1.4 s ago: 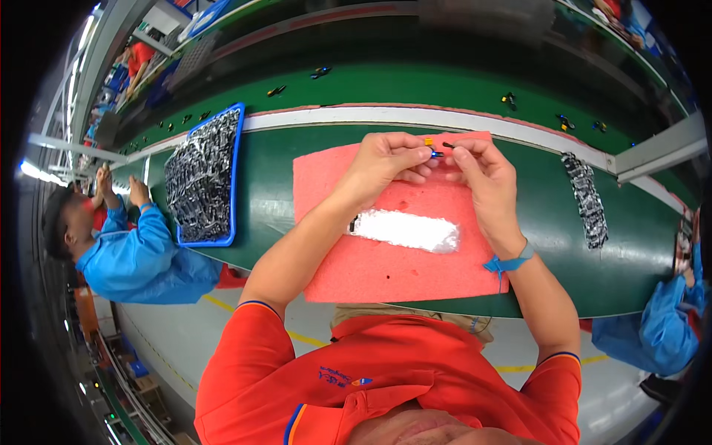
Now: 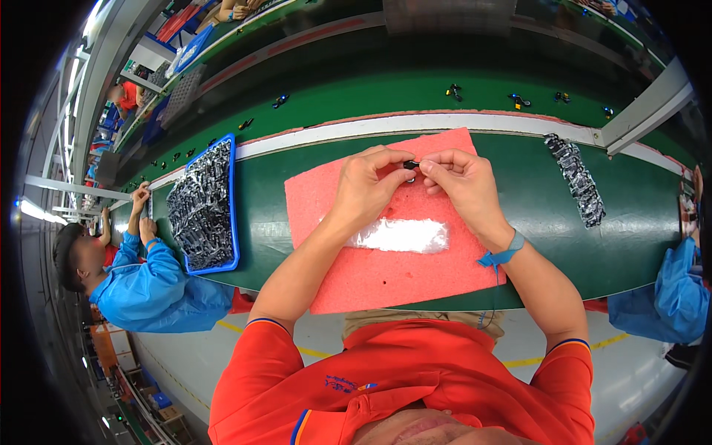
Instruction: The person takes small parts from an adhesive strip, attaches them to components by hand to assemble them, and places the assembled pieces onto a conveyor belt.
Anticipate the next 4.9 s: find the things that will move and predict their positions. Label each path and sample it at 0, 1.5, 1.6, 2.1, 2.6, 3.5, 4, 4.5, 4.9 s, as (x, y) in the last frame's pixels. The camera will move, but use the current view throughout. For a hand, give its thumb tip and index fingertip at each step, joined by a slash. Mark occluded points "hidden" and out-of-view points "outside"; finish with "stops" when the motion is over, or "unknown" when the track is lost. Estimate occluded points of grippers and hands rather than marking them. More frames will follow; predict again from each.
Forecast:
black and blue earbud body with yellow tab: (409, 167) (411, 172) (411, 172) (414, 174) (381, 130) (311, 102) stops
black and blue earbud body with yellow tab: (520, 101) (520, 101) (520, 101) (520, 101) (520, 101) (520, 101) (520, 101) (438, 93) (423, 142)
small black plastic cover: hidden hidden hidden hidden (346, 232) (384, 199) (406, 181) (423, 163) (423, 150)
left hand: (408, 174)/(408, 158) (404, 174)/(407, 164) (404, 172)/(409, 161) (409, 177)/(412, 164) (373, 138)/(374, 126) (340, 233)/(338, 225) (335, 206)/(336, 196) (413, 100)/(422, 92) (397, 141)/(404, 140)
right hand: (425, 163)/(422, 162) (421, 179)/(418, 168) (421, 178)/(419, 162) (426, 174)/(433, 176) (425, 172)/(431, 156) (351, 238)/(350, 230) (416, 179)/(414, 177) (431, 162)/(430, 163) (432, 158)/(429, 152)

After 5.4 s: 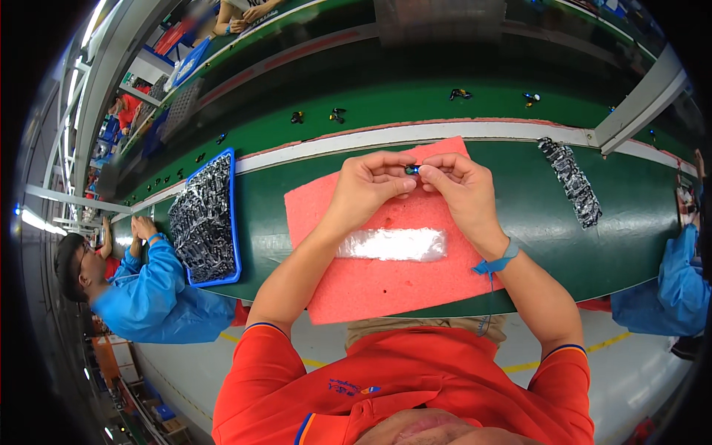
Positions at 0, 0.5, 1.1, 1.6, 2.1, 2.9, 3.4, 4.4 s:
black and blue earbud body with yellow tab: (412, 169) (411, 172) (410, 173) (416, 171) (419, 172) (419, 176) (375, 143) (302, 120)
left hand: (409, 178)/(412, 161) (408, 180)/(408, 168) (409, 180)/(409, 168) (406, 177)/(409, 167) (408, 182)/(412, 171) (407, 186)/(411, 176) (370, 153)/(370, 142) (329, 240)/(329, 235)
right hand: (425, 170)/(422, 163) (423, 172)/(419, 168) (423, 172)/(420, 170) (421, 174)/(422, 168) (422, 183)/(421, 176) (424, 186)/(426, 176) (419, 184)/(427, 174) (347, 249)/(338, 241)

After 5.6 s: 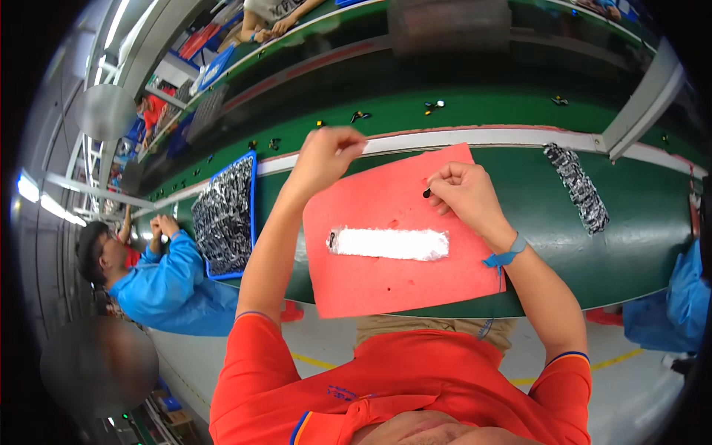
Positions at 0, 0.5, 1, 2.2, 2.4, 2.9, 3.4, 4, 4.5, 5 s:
black and blue earbud body with yellow tab: (434, 107) (424, 104) (398, 177) (400, 178) (399, 177) (399, 181) stops
small black plastic cover: (427, 192) (429, 181) (417, 181) (405, 178) (404, 178) (404, 183) stops
left hand: (360, 151)/(359, 147) (421, 111)/(408, 109) (398, 182)/(400, 171) (401, 187)/(402, 171) (399, 185)/(401, 170) (401, 190)/(403, 174) (401, 192)/(401, 177) (398, 190)/(399, 171) (397, 194)/(400, 179) (396, 195)/(399, 184)
right hand: (431, 181)/(428, 186) (438, 171)/(435, 171) (429, 176)/(423, 173) (418, 180)/(415, 177) (418, 181)/(415, 174) (415, 188)/(412, 180) (415, 193)/(411, 183) (412, 192)/(410, 188) stops

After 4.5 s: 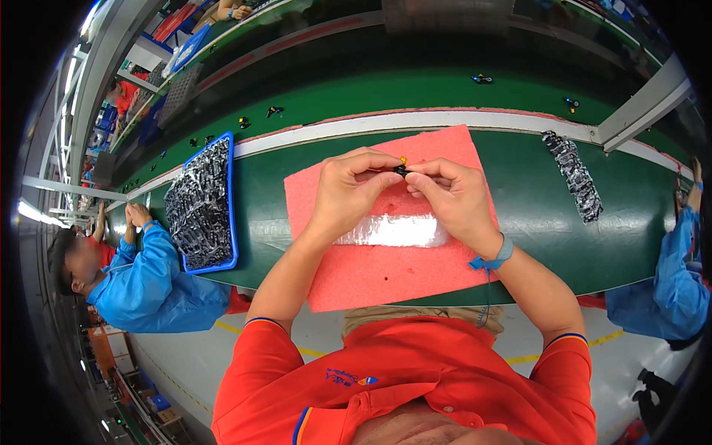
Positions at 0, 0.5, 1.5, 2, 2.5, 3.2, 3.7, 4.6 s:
black and blue earbud body with yellow tab: (402, 168) (409, 171) (319, 104) (278, 120) stops
black and blue earbud body with yellow tab: (482, 79) (482, 79) (482, 79) (482, 79) (482, 79) (482, 79) (482, 79) (365, 68)
small black plastic cover: hidden hidden (321, 230) hidden hidden (316, 227) (356, 173) hidden
left hand: (394, 178)/(398, 162) (392, 179)/(395, 167) (323, 106)/(324, 97) (330, 220)/(329, 212) (326, 224)/(328, 218) (312, 219)/(314, 215) (345, 176)/(346, 163) (367, 71)/(360, 63)
right hand: (412, 178)/(408, 171) (407, 180)/(405, 176) (417, 187)/(414, 179) (349, 231)/(344, 224) (346, 232)/(342, 221) (343, 234)/(341, 225) (365, 178)/(360, 177) (427, 135)/(423, 134)

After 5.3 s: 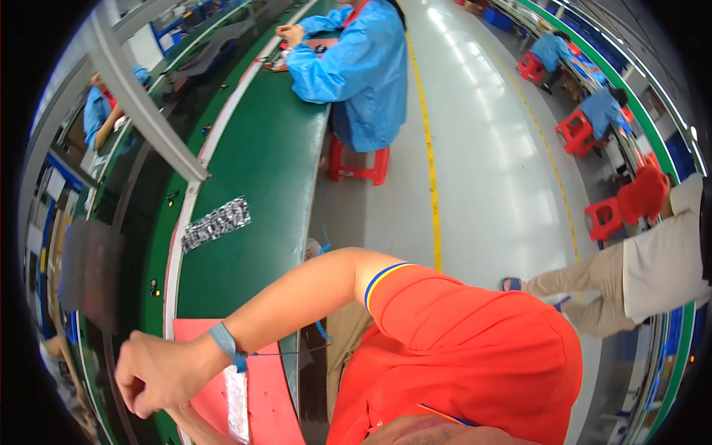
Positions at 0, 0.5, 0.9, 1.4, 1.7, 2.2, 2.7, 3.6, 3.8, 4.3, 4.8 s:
black and blue earbud body with yellow tab: (165, 369) (186, 370) (195, 372) (200, 366) (203, 364) (206, 363) (211, 362) (161, 388) (171, 427) stops
left hand: (158, 366)/(156, 356) (190, 380)/(185, 374) (196, 378)/(179, 373) (197, 376)/(179, 371) (198, 377)/(181, 370) (199, 379)/(182, 373) (199, 379)/(183, 371) (160, 394)/(148, 392) (204, 419)/(184, 415) (210, 368)/(196, 360) (202, 280)/(195, 275)
right hand: (146, 408)/(144, 407) (157, 355)/(157, 354) (192, 367)/(191, 366) (192, 366)/(192, 365) (195, 366)/(192, 364) (197, 370)/(194, 367) (197, 371)/(195, 367) (183, 369)/(179, 364) (120, 312)/(105, 283) (189, 232)/(184, 227) (194, 241)/(186, 231)

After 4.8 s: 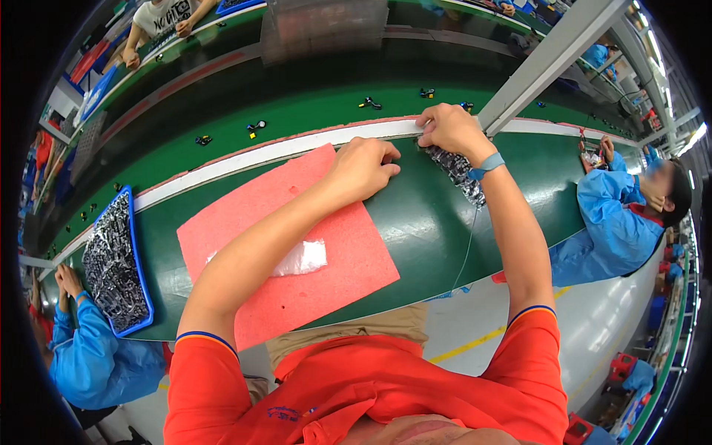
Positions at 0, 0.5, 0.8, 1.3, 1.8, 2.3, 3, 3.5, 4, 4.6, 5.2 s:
black and blue earbud body with yellow tab: (369, 103) (369, 103) (369, 103) (369, 103) (369, 103) (369, 103) (369, 103) (369, 103) (369, 103) (369, 103) (267, 120)
clear adhesive strip with black covers: (456, 172) (456, 172) (460, 167) (486, 186) (497, 217) (340, 195) (258, 257) (270, 259) (284, 255) (274, 254) (274, 254)
small black plastic cover: hidden hidden hidden hidden hidden hidden hidden hidden (319, 250) (326, 242) (333, 146)
left hand: (394, 167)/(393, 154) (403, 143)/(404, 136) (416, 141)/(417, 134) (430, 151)/(429, 142) (474, 214)/(480, 168) (334, 170)/(337, 162) (230, 261)/(221, 244) (272, 295)/(256, 242) (274, 282)/(264, 247) (301, 264)/(301, 254) (273, 124)/(260, 128)
right hand: (422, 139)/(427, 125) (429, 140)/(427, 130) (434, 137)/(432, 132) (512, 196)/(511, 186) (519, 198)/(521, 186) (353, 225)/(338, 181) (293, 254)/(292, 242) (312, 296)/(280, 260) (336, 265)/(330, 239) (333, 247)/(335, 238) (340, 150)/(338, 148)

